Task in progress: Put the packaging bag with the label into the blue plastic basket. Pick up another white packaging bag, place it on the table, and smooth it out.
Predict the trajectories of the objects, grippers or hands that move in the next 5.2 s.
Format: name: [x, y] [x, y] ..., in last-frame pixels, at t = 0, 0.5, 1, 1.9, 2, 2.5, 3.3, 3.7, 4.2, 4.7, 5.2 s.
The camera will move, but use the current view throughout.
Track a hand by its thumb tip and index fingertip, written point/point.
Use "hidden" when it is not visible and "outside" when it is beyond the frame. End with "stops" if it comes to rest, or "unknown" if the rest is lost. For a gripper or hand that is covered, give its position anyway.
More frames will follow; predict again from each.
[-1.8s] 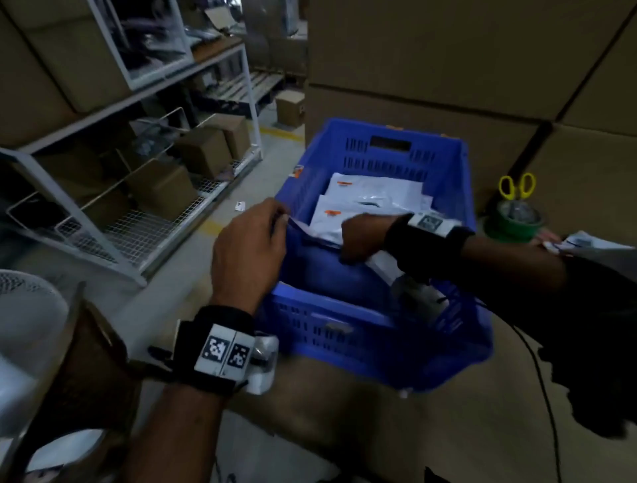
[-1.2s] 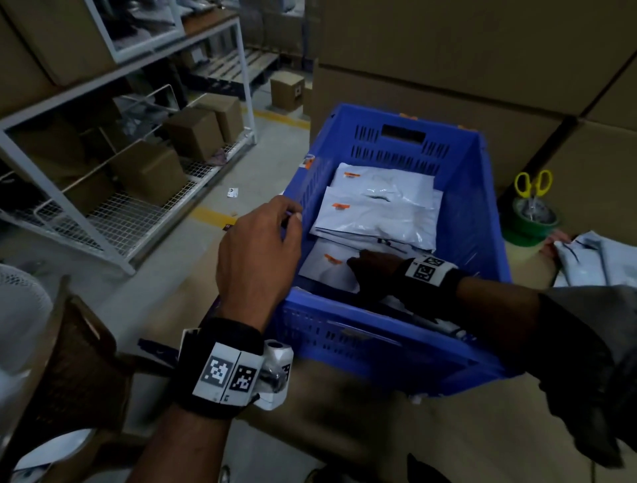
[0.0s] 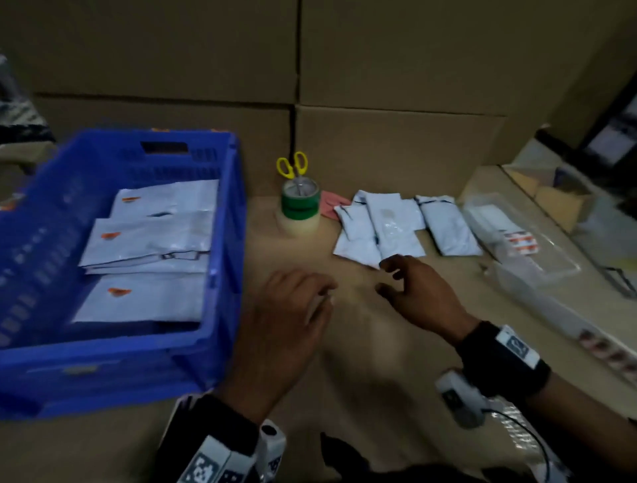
white packaging bag with black stripe: [448, 226] [447, 217] [449, 213] [428, 398] [435, 401] [453, 393] [457, 394] [452, 395] [456, 398] [445, 401] [441, 405]
left hand: [330, 301]/[333, 288] [403, 358]/[380, 308] [407, 358]/[382, 306] [384, 360]/[378, 342] [386, 361]/[382, 341] [437, 416]/[420, 375] [467, 411]/[429, 373] [462, 426]/[434, 362] [462, 434]/[431, 361] [446, 421]/[422, 353] [438, 414]/[415, 368]
right hand: [374, 289]/[379, 267] [429, 230]/[448, 215] [435, 218]/[453, 201] [470, 422]/[435, 355] [475, 421]/[443, 351] [453, 403]/[456, 366] [465, 396]/[459, 364] [462, 395]/[469, 360] [470, 406]/[462, 368] [463, 411]/[441, 364] [458, 401]/[444, 372]

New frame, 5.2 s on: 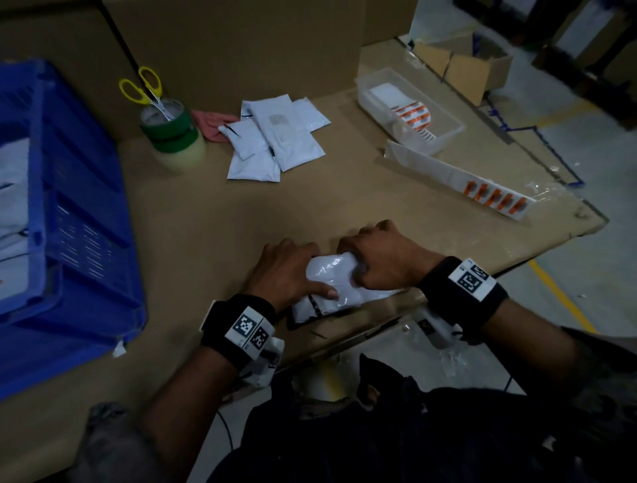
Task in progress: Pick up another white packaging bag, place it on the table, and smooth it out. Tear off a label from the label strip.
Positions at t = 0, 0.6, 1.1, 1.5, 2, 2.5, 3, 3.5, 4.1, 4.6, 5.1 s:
white packaging bag with black stripe: [338, 285] [350, 280] [351, 278] [351, 276] [352, 272] [351, 277] stops
left hand: [338, 293]/[317, 263] [335, 298]/[326, 257] [333, 303]/[321, 254] [332, 303]/[317, 249] [328, 304]/[312, 251] [326, 295]/[321, 253] [300, 290]/[296, 253] [312, 291]/[312, 255] [318, 293]/[333, 255] [316, 299]/[324, 250] [315, 302]/[323, 250]
right hand: [355, 277]/[343, 257] [342, 285]/[343, 258] [339, 290]/[343, 258] [339, 287]/[350, 254] [336, 285]/[338, 253] [349, 288]/[352, 256] [317, 293]/[314, 264] [346, 283]/[349, 259] [342, 282]/[366, 243] [345, 298]/[353, 266] [351, 291]/[352, 263]

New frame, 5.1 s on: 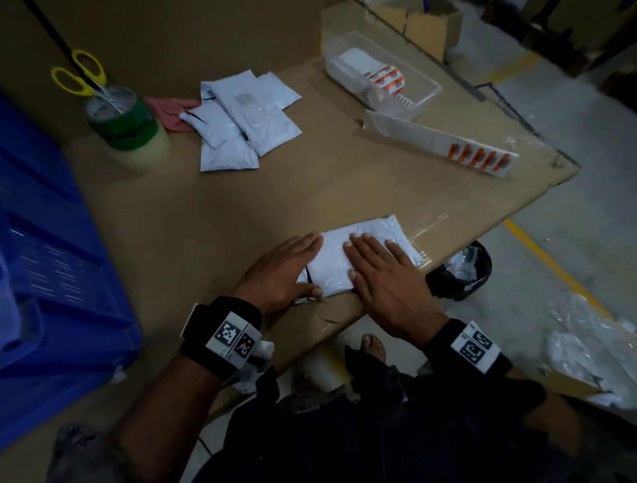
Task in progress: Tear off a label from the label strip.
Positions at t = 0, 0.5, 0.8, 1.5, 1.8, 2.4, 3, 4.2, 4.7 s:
white packaging bag with black stripe: [348, 258] [353, 259] [368, 254] stops
long white strip of orange labels: [440, 143] [440, 143] [440, 137] [433, 141] [456, 135] [403, 134] [423, 144] [517, 76] [517, 64]
small orange and white label: [454, 150] [454, 150] [461, 149] [452, 153] [470, 142] [426, 138] [441, 141] [512, 74] [506, 70]
left hand: [321, 288]/[320, 234] [346, 266]/[330, 220] [392, 188]/[391, 174] [441, 164]/[440, 157] [437, 151]/[441, 134] [419, 114]/[423, 110] [433, 123]/[427, 124] [498, 94]/[503, 76] [520, 71]/[503, 71]
right hand: [357, 272]/[353, 243] [439, 193]/[434, 189] [483, 142]/[482, 133] [487, 164]/[492, 148] [520, 137]/[517, 128] [485, 127]/[489, 105] [488, 119]/[491, 109] [526, 81]/[533, 75] [526, 68]/[533, 67]

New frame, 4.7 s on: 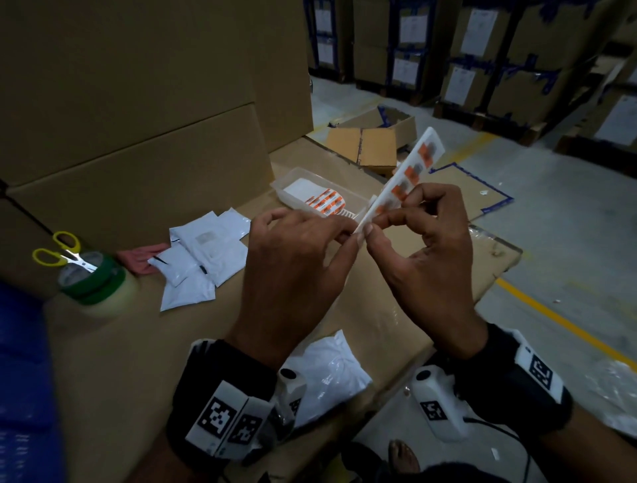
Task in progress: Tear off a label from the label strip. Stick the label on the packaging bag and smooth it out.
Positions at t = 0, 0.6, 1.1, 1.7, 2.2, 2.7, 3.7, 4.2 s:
white packaging bag with black stripe: [318, 379] [318, 379] [318, 379] [318, 379] [318, 379] [318, 379] [304, 385] [297, 388]
long white strip of orange labels: [362, 226] [353, 230] [357, 230] [354, 232] [357, 248] [357, 248] [361, 259] [361, 259]
small orange and white label: [367, 222] [358, 227] [362, 227] [364, 231] [388, 239] [449, 226] [350, 291] [300, 360]
left hand: [360, 236]/[354, 232] [347, 236]/[340, 225] [349, 236]/[345, 225] [345, 229]/[342, 227] [347, 227]/[348, 234] [362, 219]/[360, 221] [264, 371]/[268, 364] [259, 408]/[259, 393]
right hand: [371, 228]/[377, 226] [362, 223]/[368, 225] [364, 225]/[368, 225] [374, 228]/[379, 228] [396, 240]/[404, 243] [449, 223]/[450, 229] [357, 296]/[354, 298] [303, 361]/[313, 358]

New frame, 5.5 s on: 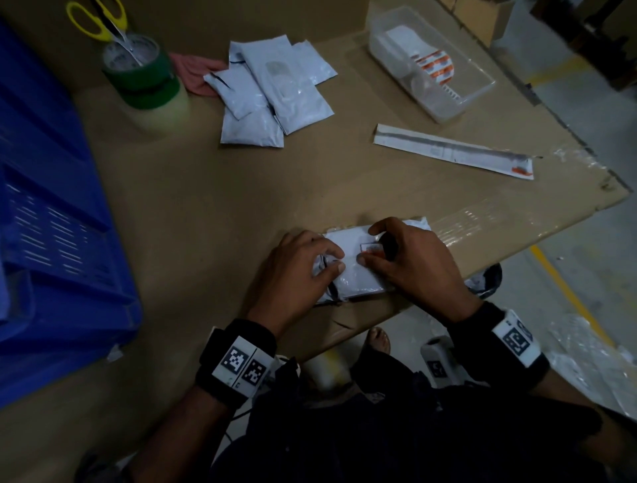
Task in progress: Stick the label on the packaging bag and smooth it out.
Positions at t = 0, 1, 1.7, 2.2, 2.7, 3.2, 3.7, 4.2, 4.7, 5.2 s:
small orange and white label: [368, 249] [357, 255] [362, 247] [357, 252] [356, 256] [361, 256] [361, 255] [402, 238] [392, 236] [383, 246]
left hand: [341, 265]/[342, 256] [350, 252]/[338, 259] [338, 251]/[337, 250] [346, 289]/[338, 240] [346, 290]/[341, 243] [342, 288]/[338, 243] [346, 291]/[342, 245] [336, 274]/[334, 240] [328, 273]/[329, 248] [327, 272]/[329, 250]
right hand: [364, 253]/[372, 231] [353, 253]/[363, 229] [373, 247]/[364, 232] [355, 252]/[361, 239] [354, 255]/[368, 223] [378, 250]/[387, 259] [371, 246]/[374, 254] [395, 246]/[404, 243] [383, 237]/[396, 240] [388, 244]/[380, 245]

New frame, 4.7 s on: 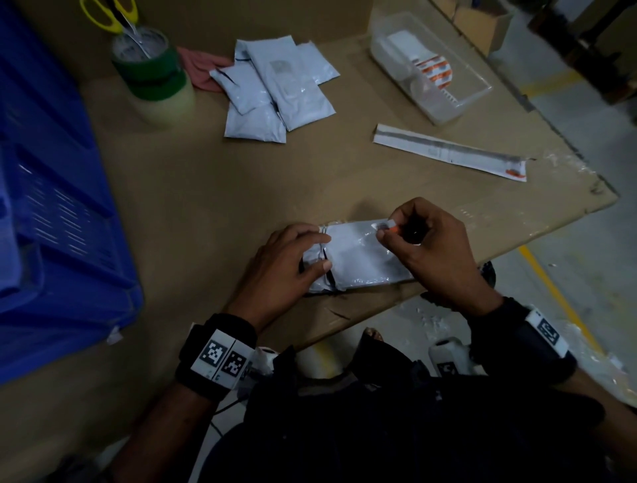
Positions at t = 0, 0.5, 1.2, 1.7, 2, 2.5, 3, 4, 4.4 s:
white packaging bag with black stripe: [362, 255] [361, 256] [361, 255] [363, 255] [361, 255] [369, 249] [378, 247] stops
small orange and white label: [389, 227] [380, 238] [369, 246] [368, 253] [367, 254] [375, 248] [411, 236] [369, 251] [365, 255]
left hand: [326, 263]/[328, 240] [326, 262]/[328, 241] [326, 262]/[328, 241] [326, 263]/[328, 242] [326, 263]/[328, 242] [348, 283]/[341, 237] [364, 295]/[350, 248] [349, 284]/[338, 234] [348, 285]/[338, 234]
right hand: [381, 228]/[393, 232] [385, 237]/[377, 237] [379, 240]/[380, 248] [369, 254]/[374, 242] [369, 251]/[372, 247] [390, 237]/[383, 244] [427, 245]/[414, 233] [361, 252]/[372, 235] [356, 257]/[369, 234]

